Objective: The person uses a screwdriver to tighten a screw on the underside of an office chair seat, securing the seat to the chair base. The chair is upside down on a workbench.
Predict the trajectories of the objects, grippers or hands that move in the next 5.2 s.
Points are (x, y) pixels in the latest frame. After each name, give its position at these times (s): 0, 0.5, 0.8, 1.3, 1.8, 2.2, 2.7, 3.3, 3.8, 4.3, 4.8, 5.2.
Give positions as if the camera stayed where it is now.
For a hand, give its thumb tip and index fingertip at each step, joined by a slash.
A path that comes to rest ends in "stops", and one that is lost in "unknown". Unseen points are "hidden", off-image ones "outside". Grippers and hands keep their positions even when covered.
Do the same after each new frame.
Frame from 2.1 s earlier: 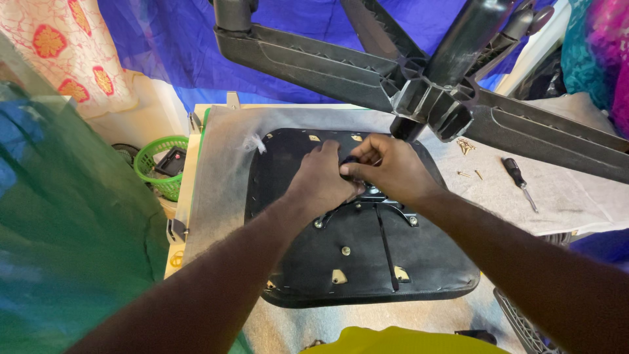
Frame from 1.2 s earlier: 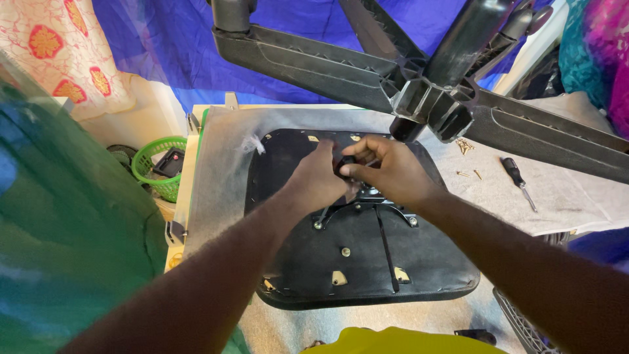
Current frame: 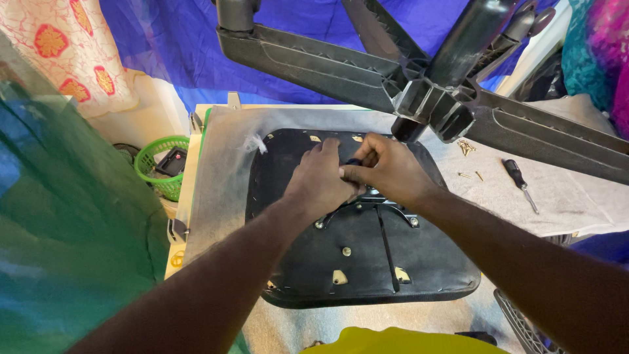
left hand: (363, 191)/(336, 145) (353, 177)/(334, 138) (353, 182)/(336, 145) (361, 193)/(335, 149) (353, 177)/(336, 140) (360, 193)/(335, 152) (353, 185)/(336, 146) (354, 193)/(341, 157) (353, 190)/(337, 149) (355, 191)/(339, 150) (357, 188)/(331, 141) (345, 183)/(334, 143)
right hand: (343, 171)/(357, 166) (350, 175)/(337, 159) (348, 174)/(342, 159) (346, 174)/(360, 169) (350, 177)/(338, 160) (342, 174)/(350, 165) (346, 176)/(342, 159) (347, 175)/(350, 166) (342, 176)/(338, 163) (349, 174)/(349, 160) (340, 169)/(353, 163) (356, 181)/(339, 160)

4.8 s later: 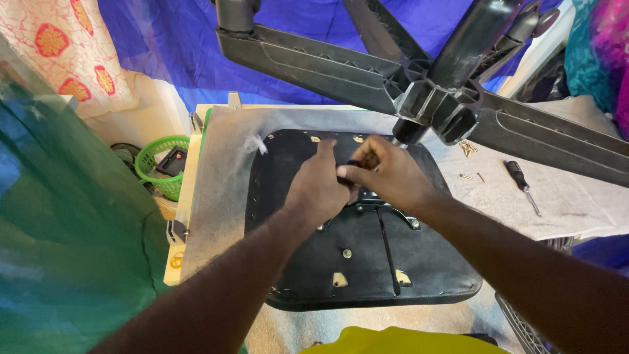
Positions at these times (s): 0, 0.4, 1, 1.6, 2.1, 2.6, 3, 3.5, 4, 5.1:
left hand: (357, 190)/(331, 143) (345, 184)/(334, 144) (358, 192)/(330, 147) (343, 184)/(335, 149) (360, 196)/(336, 156) (357, 192)/(329, 144) (339, 183)/(330, 147) (360, 196)/(328, 146) (347, 186)/(334, 151) (351, 188)/(331, 147)
right hand: (340, 170)/(353, 165) (355, 183)/(339, 162) (340, 178)/(362, 172) (351, 176)/(339, 160) (344, 176)/(351, 169) (341, 172)/(356, 170) (350, 180)/(338, 161) (339, 177)/(362, 176) (348, 180)/(334, 160) (350, 189)/(335, 164)

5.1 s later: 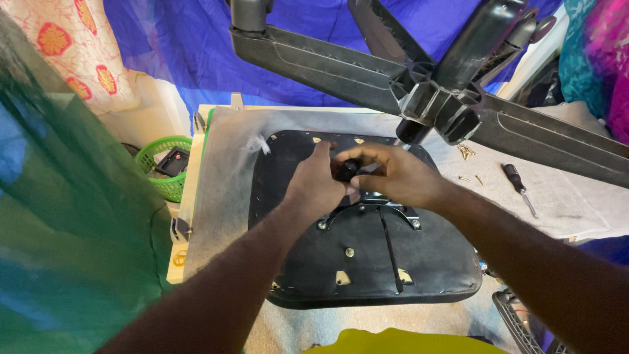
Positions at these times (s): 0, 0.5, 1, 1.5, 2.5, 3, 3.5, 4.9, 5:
left hand: (353, 185)/(335, 145) (360, 195)/(343, 154) (358, 194)/(338, 147) (357, 193)/(341, 154) (359, 189)/(344, 140) (359, 191)/(333, 147) (354, 183)/(336, 140) (355, 193)/(349, 182) (354, 188)/(357, 184)
right hand: (353, 186)/(339, 161) (349, 179)/(364, 172) (348, 173)/(354, 166) (349, 178)/(356, 170) (350, 181)/(347, 165) (345, 180)/(359, 173) (355, 182)/(339, 159) (357, 183)/(345, 164) (357, 182)/(345, 165)

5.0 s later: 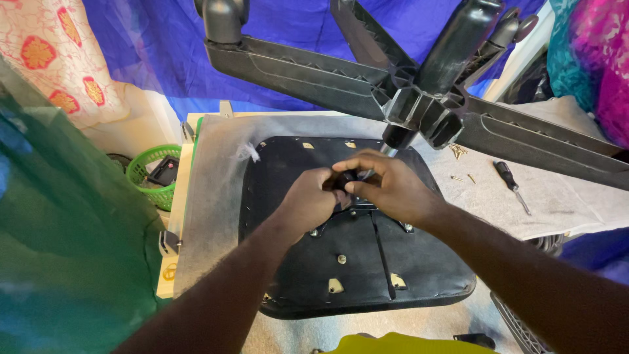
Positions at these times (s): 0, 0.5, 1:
stubby black screwdriver: (343, 181) (348, 179) (364, 173)
left hand: (346, 194)/(349, 189) (353, 198)/(334, 185) (355, 192)/(348, 177)
right hand: (347, 188)/(335, 170) (338, 187)/(355, 181) (371, 181)/(370, 170)

